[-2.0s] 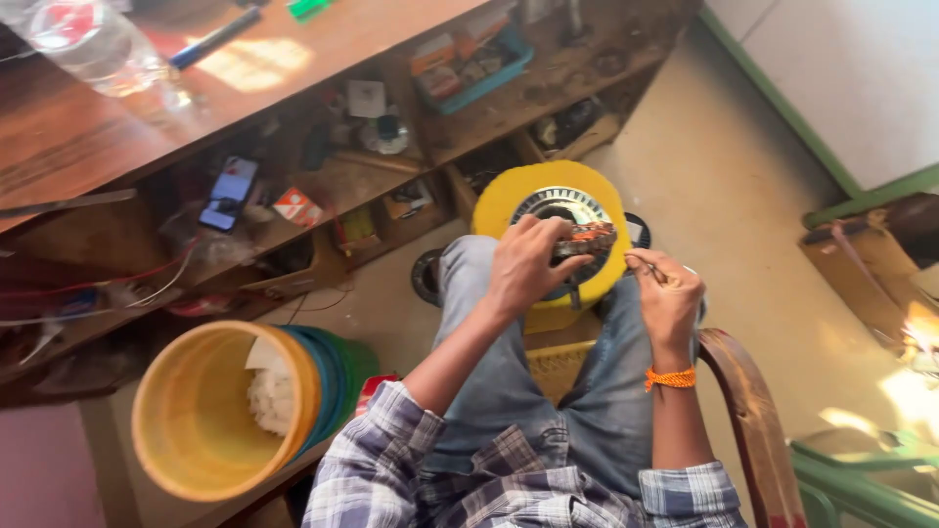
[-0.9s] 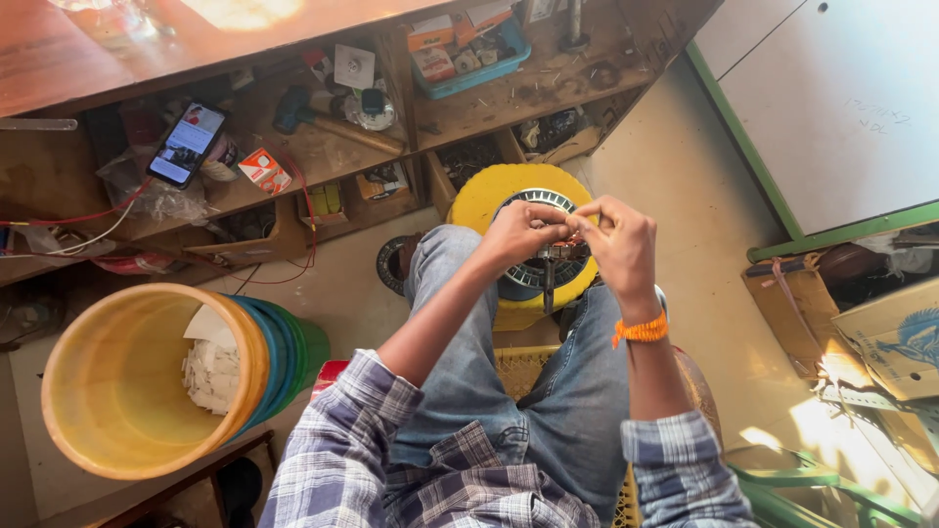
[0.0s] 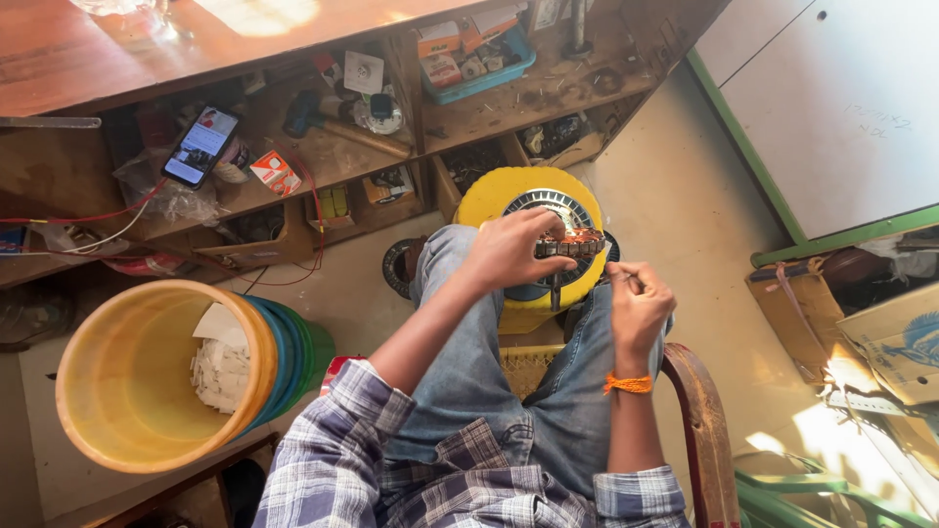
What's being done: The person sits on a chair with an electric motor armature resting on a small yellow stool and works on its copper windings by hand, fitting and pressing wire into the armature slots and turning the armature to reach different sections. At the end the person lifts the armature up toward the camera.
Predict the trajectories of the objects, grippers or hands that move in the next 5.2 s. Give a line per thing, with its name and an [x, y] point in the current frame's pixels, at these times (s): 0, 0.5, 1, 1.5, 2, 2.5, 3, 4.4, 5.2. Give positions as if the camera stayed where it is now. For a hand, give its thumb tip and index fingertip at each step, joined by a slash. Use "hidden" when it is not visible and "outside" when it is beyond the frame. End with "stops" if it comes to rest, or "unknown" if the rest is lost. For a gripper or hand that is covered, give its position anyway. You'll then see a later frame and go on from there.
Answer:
left hand: [571, 264]/[555, 238] [576, 260]/[558, 234] [578, 226]/[560, 173] [546, 242]/[563, 185] [572, 273]/[572, 238] [569, 264]/[569, 236] [571, 231]/[575, 222] [574, 265]/[563, 241] [563, 234]/[568, 224]
right hand: [609, 262]/[613, 269] [597, 219]/[599, 217] [575, 205]/[580, 204] [559, 271]/[563, 279] [599, 277]/[601, 281] [585, 227]/[584, 224] [570, 211]/[574, 208] [602, 248]/[605, 247] [582, 236]/[586, 237]

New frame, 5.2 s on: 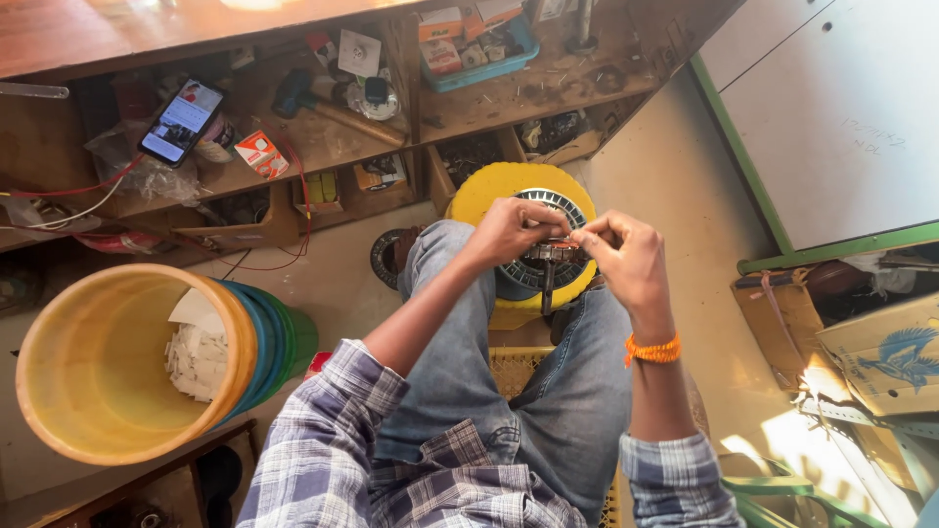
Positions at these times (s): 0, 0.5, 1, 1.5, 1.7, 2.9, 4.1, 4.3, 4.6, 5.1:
left hand: [560, 231]/[566, 221] [544, 239]/[556, 236] [575, 261]/[568, 236] [575, 253]/[562, 236] [579, 237]/[568, 226] [538, 241]/[548, 229] [563, 259]/[562, 234] [560, 261]/[559, 234] [561, 273]/[558, 238] [551, 261]/[562, 234]
right hand: [580, 234]/[584, 235] [555, 277]/[557, 275] [608, 264]/[611, 264] [577, 222]/[577, 220] [577, 214]/[579, 214] [549, 286]/[551, 288] [582, 197]/[587, 194] [587, 258]/[587, 254] [562, 339]/[558, 334] [600, 221]/[601, 217]

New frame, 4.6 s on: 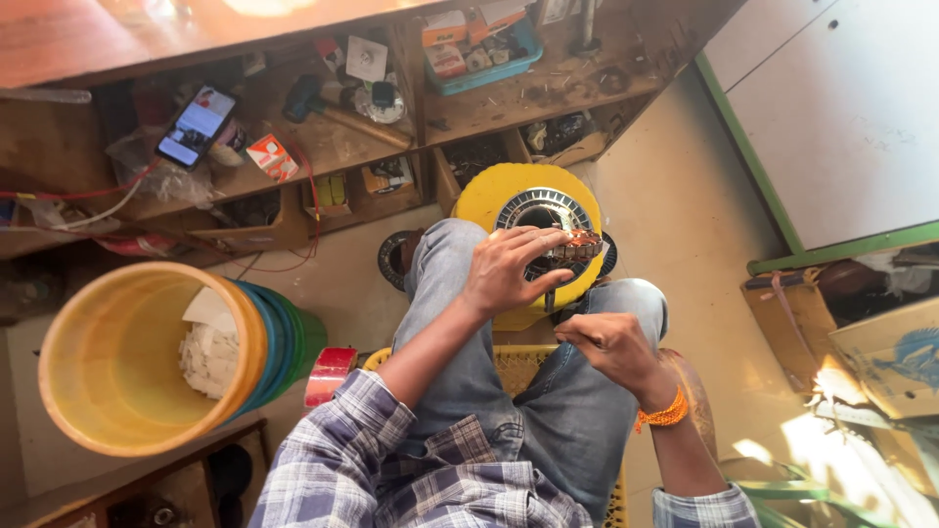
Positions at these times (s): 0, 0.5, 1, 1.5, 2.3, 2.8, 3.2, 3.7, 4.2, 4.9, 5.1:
left hand: [566, 271]/[562, 236] [556, 259]/[566, 232] [582, 232]/[574, 216] [552, 241]/[563, 233] [571, 265]/[554, 238] [574, 243]/[552, 226] [553, 240]/[559, 231] [557, 254]/[563, 235] [572, 266]/[572, 239] [576, 233]/[576, 225] [560, 237]/[565, 227]
right hand: [567, 336]/[564, 331] [604, 219]/[605, 215] [578, 201]/[583, 199] [558, 270]/[564, 273] [600, 234]/[602, 232] [573, 207]/[575, 204] [567, 237]/[572, 237] [565, 287]/[567, 291] [608, 249]/[612, 245] [580, 215]/[584, 212] [570, 248]/[576, 247]

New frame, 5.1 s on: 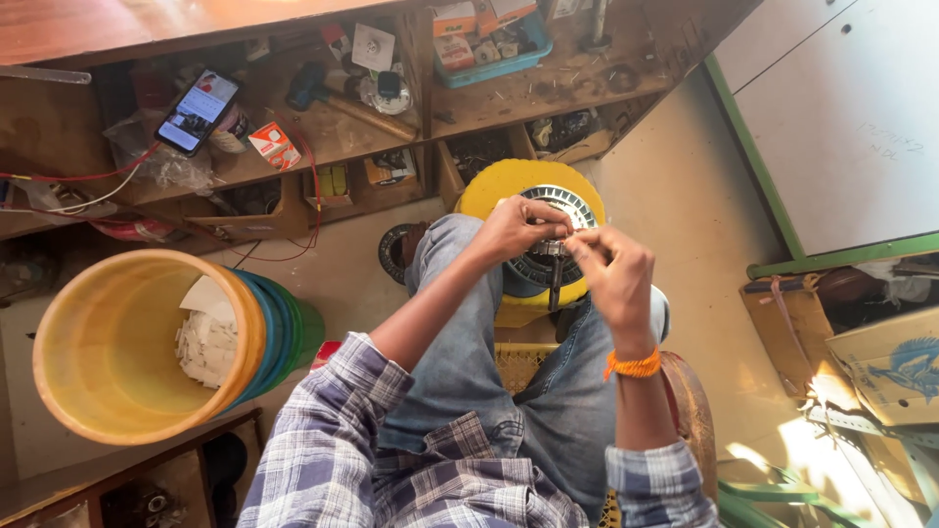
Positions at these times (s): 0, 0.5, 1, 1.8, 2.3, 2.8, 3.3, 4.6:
left hand: [563, 232]/[569, 222] [554, 235]/[568, 230] [558, 234]/[571, 228] [556, 237]/[573, 229] [587, 234]/[593, 227] [556, 238]/[568, 231] [561, 246]/[563, 231] [563, 237]/[568, 227]
right hand: [574, 243]/[579, 243] [609, 265]/[610, 269] [610, 255]/[615, 254] [577, 202]/[582, 197] [576, 202]/[583, 198] [565, 264]/[570, 273] [547, 278]/[551, 283] [575, 236]/[578, 235]

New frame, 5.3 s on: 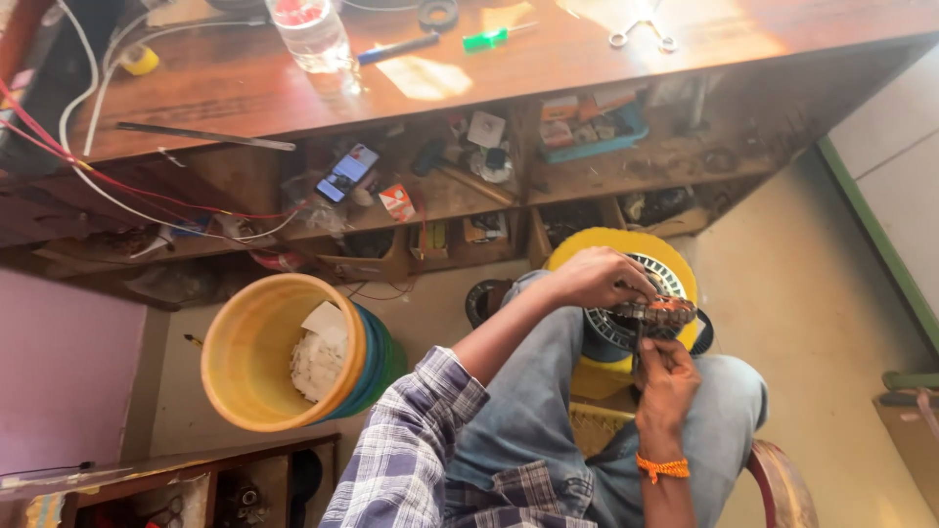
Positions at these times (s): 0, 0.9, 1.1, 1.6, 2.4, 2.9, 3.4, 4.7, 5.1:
left hand: [636, 302]/[654, 299] [657, 330]/[655, 303] [660, 328]/[657, 301] [654, 306]/[662, 295] [666, 338]/[660, 305] [663, 328]/[655, 302] [670, 304]/[678, 295] [671, 323]/[660, 299] [664, 300]/[671, 290]
right hand: [648, 343]/[650, 347] [681, 298]/[686, 297] [667, 285]/[671, 282] [668, 299]/[672, 297] [714, 340]/[719, 340] [676, 286]/[678, 283] [682, 291]/[685, 288] stops

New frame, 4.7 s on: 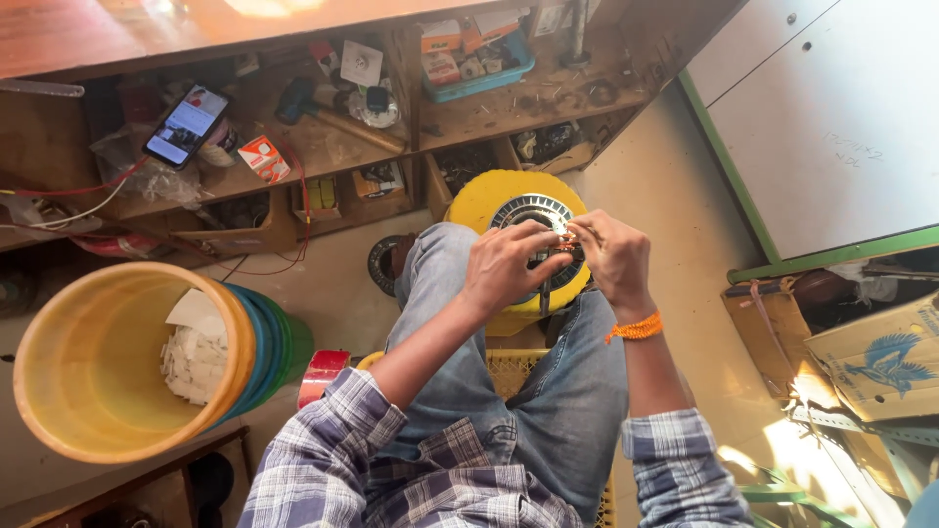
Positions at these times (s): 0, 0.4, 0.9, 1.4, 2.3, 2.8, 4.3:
left hand: [570, 260]/[558, 237] [562, 237]/[567, 227] [547, 244]/[555, 237] [574, 264]/[565, 238] [550, 235]/[555, 227] [542, 244]/[554, 239] [566, 237]/[568, 223]
right hand: [572, 223]/[575, 224] [574, 228]/[580, 226] [564, 285]/[559, 282] [601, 244]/[604, 243] [564, 242]/[571, 242] [548, 287]/[549, 298] [559, 220]/[570, 219]

